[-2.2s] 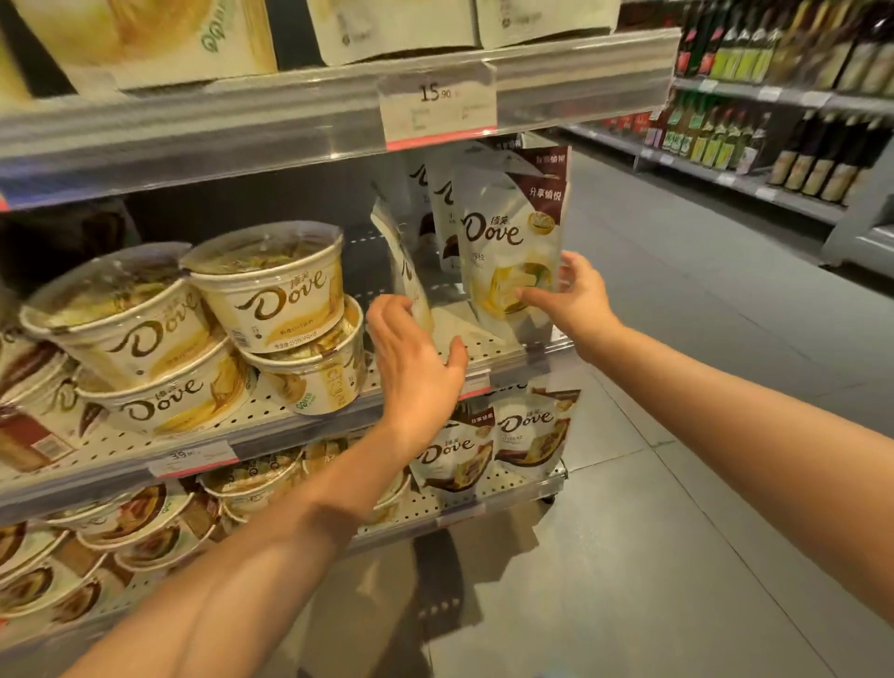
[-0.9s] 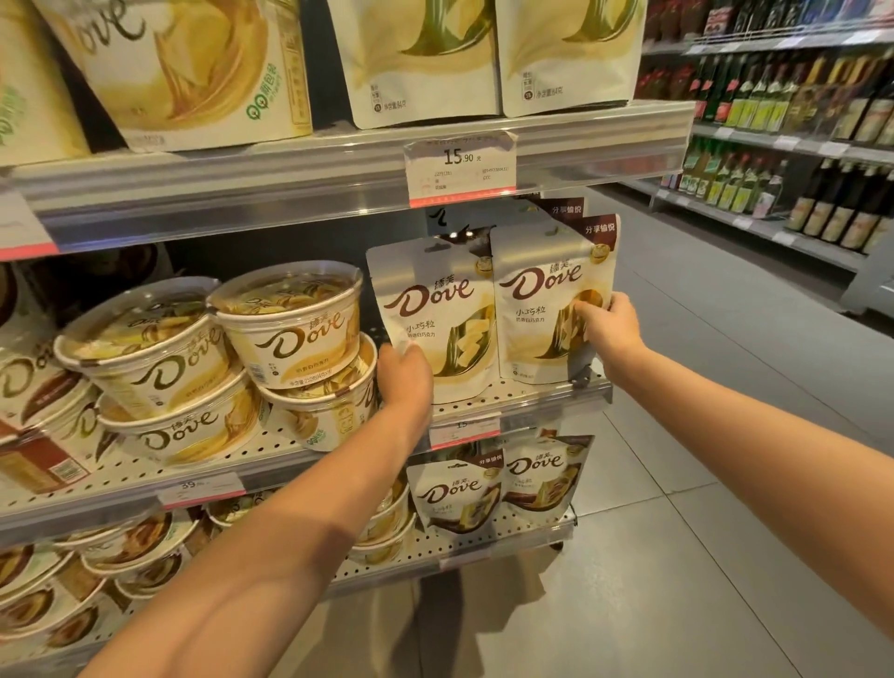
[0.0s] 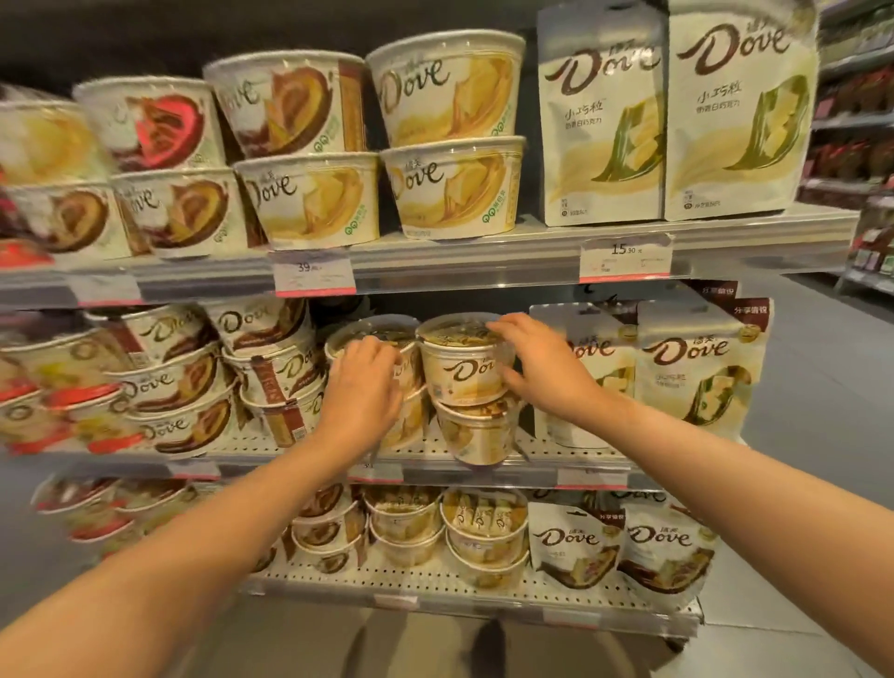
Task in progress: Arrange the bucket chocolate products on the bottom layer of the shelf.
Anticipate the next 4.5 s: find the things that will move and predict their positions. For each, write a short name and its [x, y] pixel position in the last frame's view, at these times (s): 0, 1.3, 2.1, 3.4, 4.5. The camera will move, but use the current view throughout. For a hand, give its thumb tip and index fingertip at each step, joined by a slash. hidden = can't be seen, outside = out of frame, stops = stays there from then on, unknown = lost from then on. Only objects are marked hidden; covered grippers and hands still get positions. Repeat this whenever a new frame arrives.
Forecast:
white and gold Dove tub: [398, 419] [398, 419] [375, 417] stops
left hand: [400, 380]/[401, 361] [363, 371]/[350, 368] [364, 410]/[364, 354] [369, 384]/[367, 343] [361, 382]/[369, 351]
right hand: [499, 363]/[487, 320] [450, 363]/[444, 346] [467, 413]/[460, 336] [448, 404]/[447, 337] [444, 366]/[447, 343]

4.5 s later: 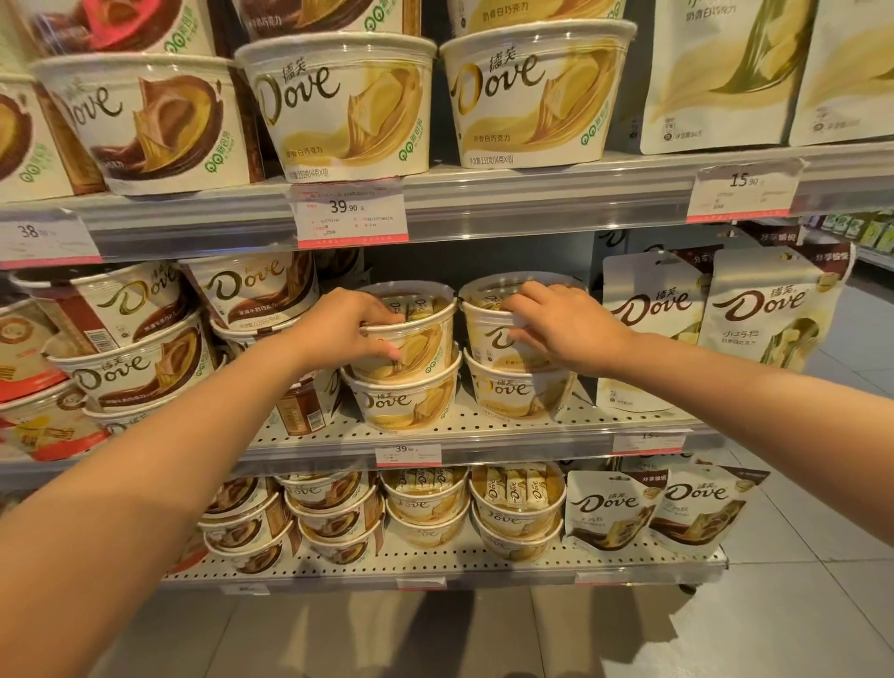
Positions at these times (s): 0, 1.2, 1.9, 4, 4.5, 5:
white and gold Dove tub: [400, 330] [375, 334] stops
white and brown Dove tub: [303, 404] [303, 404] [303, 404] [279, 398] [269, 396] [263, 395]
left hand: [404, 356]/[403, 319] [239, 321]/[199, 292] [300, 329]/[204, 289] [304, 394]/[216, 339] [276, 390]/[211, 320] [272, 330]/[197, 288]
right hand: [505, 332]/[502, 305] [315, 283]/[306, 283] [302, 298]/[303, 297] unknown

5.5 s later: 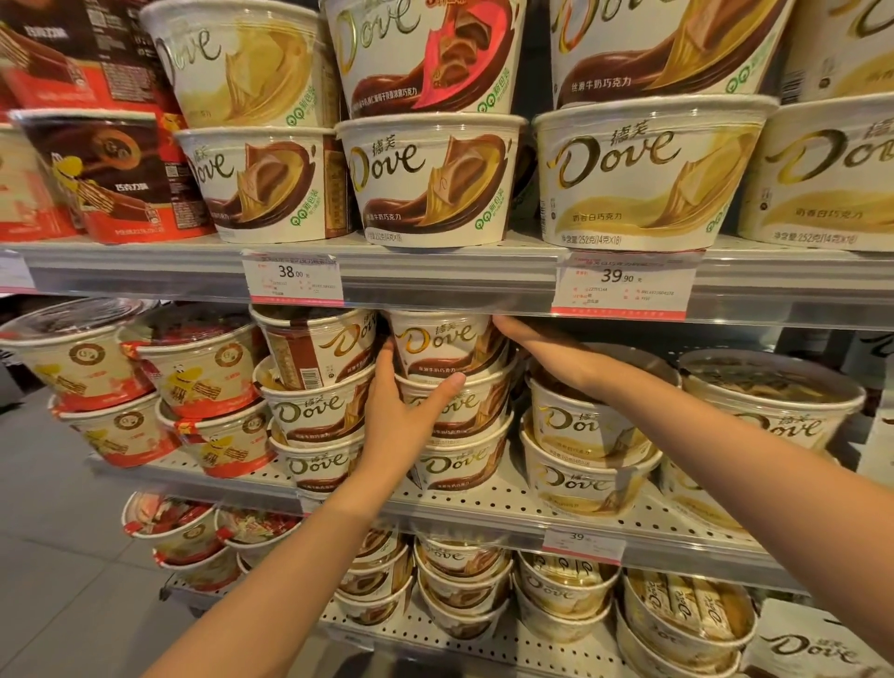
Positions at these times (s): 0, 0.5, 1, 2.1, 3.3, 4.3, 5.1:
white and brown Dove tub: [444, 343] [447, 344] [449, 345] [444, 348] [406, 348] [370, 349] [370, 349]
white and brown Dove tub: [458, 459] [458, 459] [464, 459] [460, 460] [450, 458] [439, 461] [439, 461]
white and brown Dove tub: [319, 461] [319, 461] [319, 461] [319, 461] [319, 461] [319, 461] [337, 456]
left hand: [464, 375]/[399, 332] [466, 383]/[395, 332] [450, 432]/[392, 390] [489, 440]/[396, 375] [456, 440]/[400, 391] [289, 411]/[279, 387] [300, 430]/[293, 410]
right hand: [488, 312]/[492, 303] [478, 357]/[489, 328] [473, 388]/[488, 340] [474, 345]/[483, 326] [477, 344]/[506, 342] [354, 331]/[317, 305] [344, 338]/[291, 303]

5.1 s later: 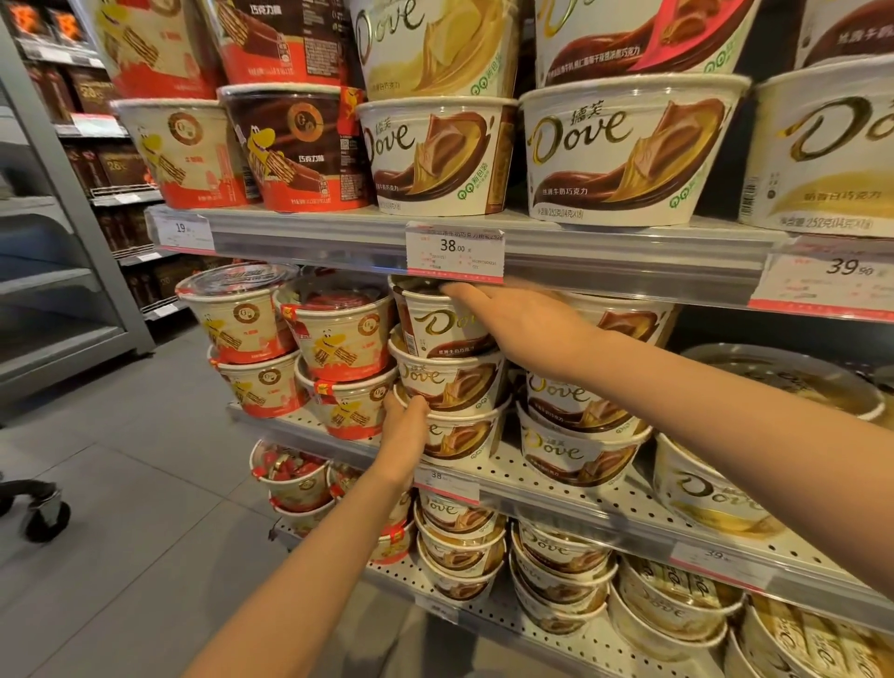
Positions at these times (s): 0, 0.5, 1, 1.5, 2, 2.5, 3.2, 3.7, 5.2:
left hand: [423, 403]/[410, 384] [455, 382]/[408, 327] [447, 382]/[415, 339] [421, 365]/[421, 348] [408, 363]/[413, 356] [454, 384]/[416, 344] [493, 417]/[393, 345] [492, 415]/[390, 339] [566, 449]/[562, 434]
right hand: [489, 317]/[441, 278] [468, 307]/[454, 304] [440, 303]/[432, 290] [499, 307]/[471, 288] [510, 321]/[487, 294] [469, 295]/[469, 292] [592, 370]/[595, 314] [630, 382]/[658, 334] [662, 406]/[661, 344]

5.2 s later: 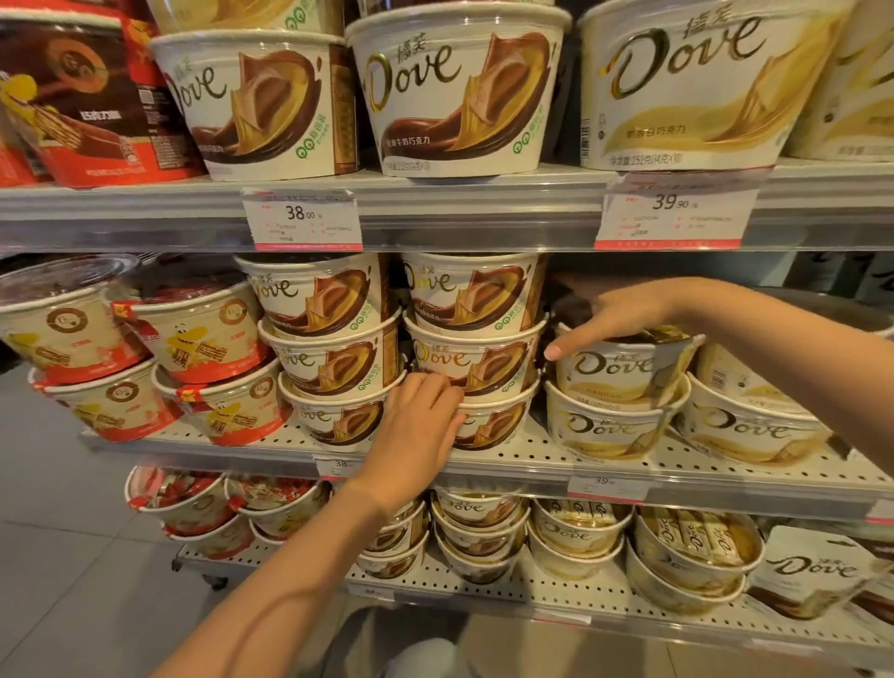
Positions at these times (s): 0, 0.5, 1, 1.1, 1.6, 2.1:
white and gold Dove tub: [782, 356] [782, 356] [782, 356] [782, 356] [771, 353] [764, 349]
white and brown Dove tub: [485, 417] [459, 415] stops
left hand: [461, 412]/[457, 398] [556, 429]/[566, 401] [576, 412]/[577, 395] [578, 411]/[579, 394] [564, 403]/[563, 394] [563, 405]/[566, 396]
right hand: [540, 354]/[539, 296] [692, 428]/[687, 410] [689, 400]/[692, 372] [685, 369]/[686, 324] [736, 338]/[741, 291] [753, 349]/[763, 337]

